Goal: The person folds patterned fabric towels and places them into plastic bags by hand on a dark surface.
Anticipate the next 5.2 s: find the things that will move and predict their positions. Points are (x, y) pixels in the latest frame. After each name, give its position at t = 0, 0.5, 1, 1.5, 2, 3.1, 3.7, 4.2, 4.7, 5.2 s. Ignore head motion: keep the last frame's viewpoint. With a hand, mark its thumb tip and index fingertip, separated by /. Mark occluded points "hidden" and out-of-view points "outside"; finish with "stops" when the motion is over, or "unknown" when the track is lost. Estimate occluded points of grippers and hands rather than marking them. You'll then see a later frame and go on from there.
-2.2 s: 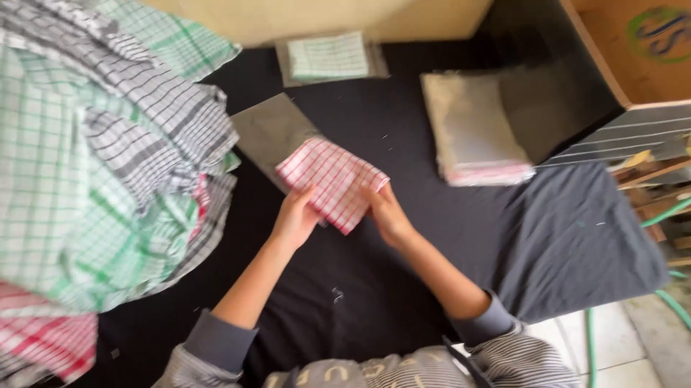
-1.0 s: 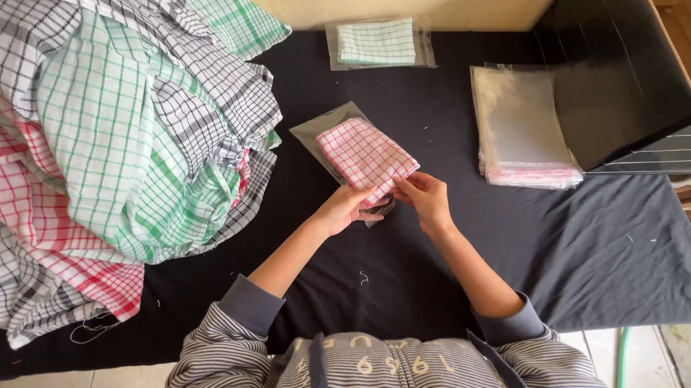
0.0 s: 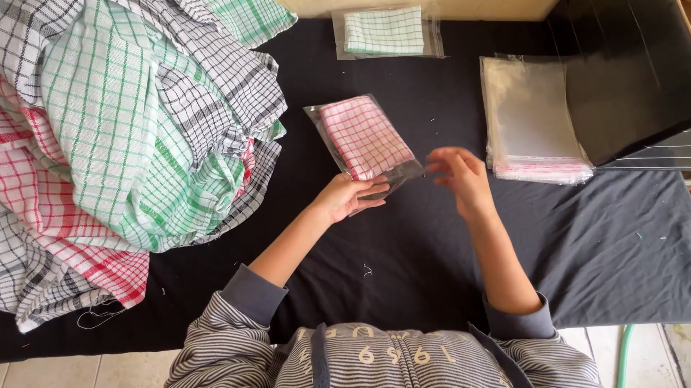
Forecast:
red and white checked towel: (365, 137) (383, 163) (343, 127) (408, 100) (433, 25) stops
clear plastic bag: (365, 145) (386, 179) (352, 132) (418, 99) (441, 27) stops
black and white checked towel: (229, 78) (229, 78) (229, 78) (229, 78) (229, 78) hidden (332, 156) (337, 160) (351, 150) (376, 129)
left hand: (374, 181)/(381, 175) (364, 160)/(367, 164) (334, 141)/(331, 138) (367, 160)/(363, 161) (371, 163)/(370, 155) unknown
right hand: (446, 152)/(436, 151) (406, 175)/(408, 149) (384, 172)/(372, 169) (435, 116)/(440, 108) (442, 72)/(450, 82) (386, 209)/(382, 185) (375, 192)/(373, 192) (375, 167)/(372, 144) (459, 124)/(459, 106) (516, 86)/(506, 80)

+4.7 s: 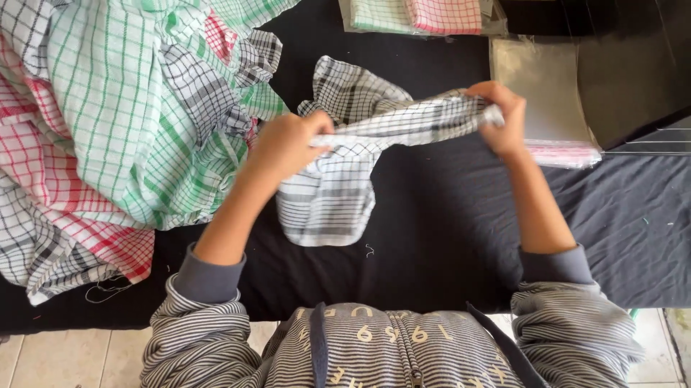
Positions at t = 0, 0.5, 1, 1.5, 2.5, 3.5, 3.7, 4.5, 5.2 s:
black and white checked towel: (356, 140) (382, 119) (375, 94) (374, 93) (372, 128) (367, 162) (368, 166) (367, 166) (377, 173)
left hand: (324, 155)/(326, 138) (273, 72)/(265, 69) (318, 84)/(282, 53) (327, 124)/(314, 121) (296, 189)/(309, 172) (281, 204)/(276, 204) (279, 209)/(272, 201) (265, 225)/(278, 186) (283, 148)/(284, 134)
right hand: (468, 114)/(469, 95) (529, 75)/(518, 69) (471, 97)/(482, 87) (449, 103)/(461, 85) (425, 179)/(425, 167) (444, 182)/(439, 177) (450, 193)/(429, 180) (438, 188)/(432, 178) (486, 146)/(495, 123)

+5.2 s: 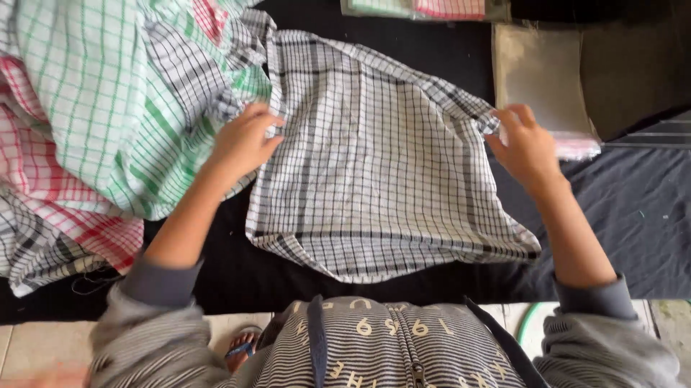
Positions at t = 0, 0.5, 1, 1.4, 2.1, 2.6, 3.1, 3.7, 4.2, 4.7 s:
black and white checked towel: (376, 167) (378, 170) (388, 120) (384, 114) (384, 117) (374, 151) (376, 134) (376, 126) stops
left hand: (279, 140)/(279, 125) (291, 70)/(292, 69) (299, 21)/(297, 2) (331, 243)/(351, 203) (289, 211)/(283, 218) (253, 269)/(235, 266) (247, 135)/(243, 133) (280, 121)/(267, 94) (312, 153)/(308, 125) (288, 60)/(308, 38)
right hand: (487, 140)/(497, 117) (478, 107)/(478, 105) outside (416, 208)/(402, 191) (463, 218)/(449, 211) (521, 269)/(486, 261) (521, 157)/(516, 143) (479, 136)/(479, 121) (436, 146)/(443, 124) (461, 81)/(470, 62)

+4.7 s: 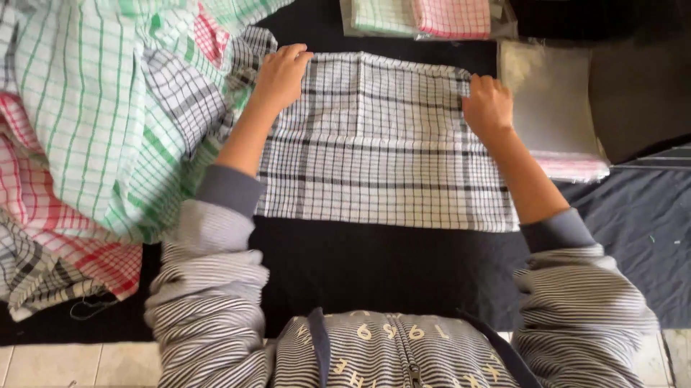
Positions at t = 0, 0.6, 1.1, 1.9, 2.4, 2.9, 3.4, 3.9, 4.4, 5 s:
black and white checked towel: (383, 142) (385, 164) (384, 177) (382, 177) (384, 177) (384, 177) (384, 173) (395, 183) (427, 183) (430, 180)
left hand: (291, 79)/(311, 56) (292, 108)/(279, 105) (273, 194)/(266, 182) (306, 183)/(297, 179) (326, 171)/(314, 139) (294, 160)/(269, 133) (283, 160)/(247, 139) (288, 166)/(268, 139) (381, 188)/(376, 143) (375, 207)/(378, 167)
right hand: (467, 98)/(476, 78) (512, 123)/(502, 113) (506, 210)/(486, 199) (457, 205)/(449, 187) (437, 171)/(453, 142) (459, 170)/(482, 144) (460, 166)/(478, 144) (379, 155)/(360, 147) (397, 151)/(399, 134) (409, 168)/(423, 130)

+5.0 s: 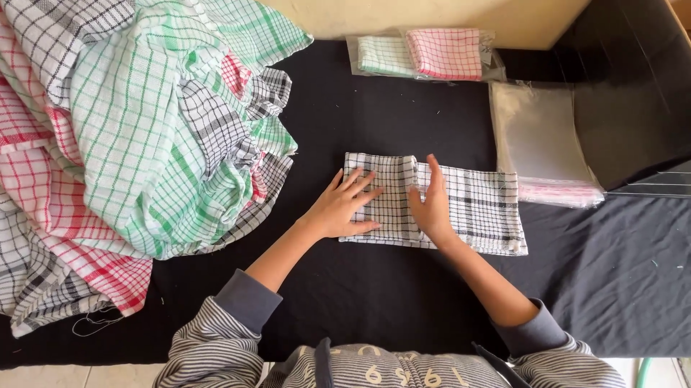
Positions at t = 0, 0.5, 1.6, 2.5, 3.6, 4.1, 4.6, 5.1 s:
black and white checked towel: (432, 205) (437, 206) (454, 204) (461, 210) (424, 202) (431, 203) (429, 212) (435, 211)
left hand: (380, 228)/(382, 191) (381, 248)/(382, 190) (448, 192)/(446, 160) (438, 239)/(435, 202) (422, 215)/(409, 171) (432, 229)/(433, 189) (433, 244)/(439, 204) (438, 250)/(439, 207)
right hand: (412, 192)/(424, 156) (387, 190)/(403, 166) (464, 178)/(425, 173) (418, 188)/(420, 166) (424, 183)/(397, 175) (450, 168)/(423, 167) (436, 192)/(426, 171) (496, 169)/(509, 158)

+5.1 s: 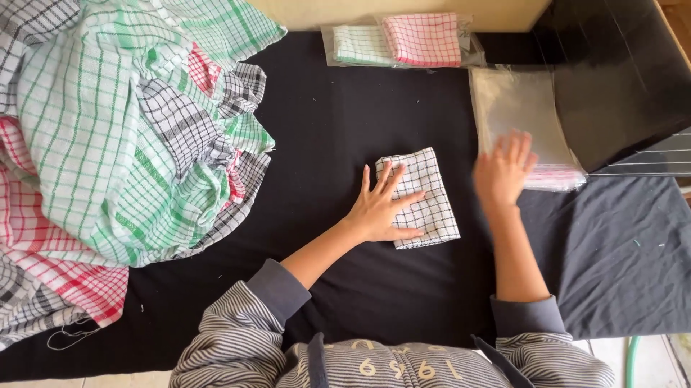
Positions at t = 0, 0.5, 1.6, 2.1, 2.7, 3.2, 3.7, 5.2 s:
black and white checked towel: (419, 198) (419, 198) (419, 198) (419, 198) (425, 189) (428, 201) (402, 204) (398, 205)
clear plastic bag: (520, 124) (523, 122) (348, 155) (339, 147) (339, 142) (339, 141) (331, 118) (353, 127)
left hand: (423, 235)/(424, 192) (422, 236)/(424, 193) (336, 156)/(372, 173) (356, 164)/(353, 159) (353, 162)/(349, 148) (354, 163)/(350, 149) (357, 166)/(364, 153) (378, 181)/(383, 176)
right hand: (481, 152)/(494, 140) (508, 158)/(507, 161) (382, 203)/(371, 205) (434, 165)/(454, 154) (427, 172)/(429, 168) (432, 181)/(427, 170) (416, 166)/(398, 177) (401, 183)/(401, 189)

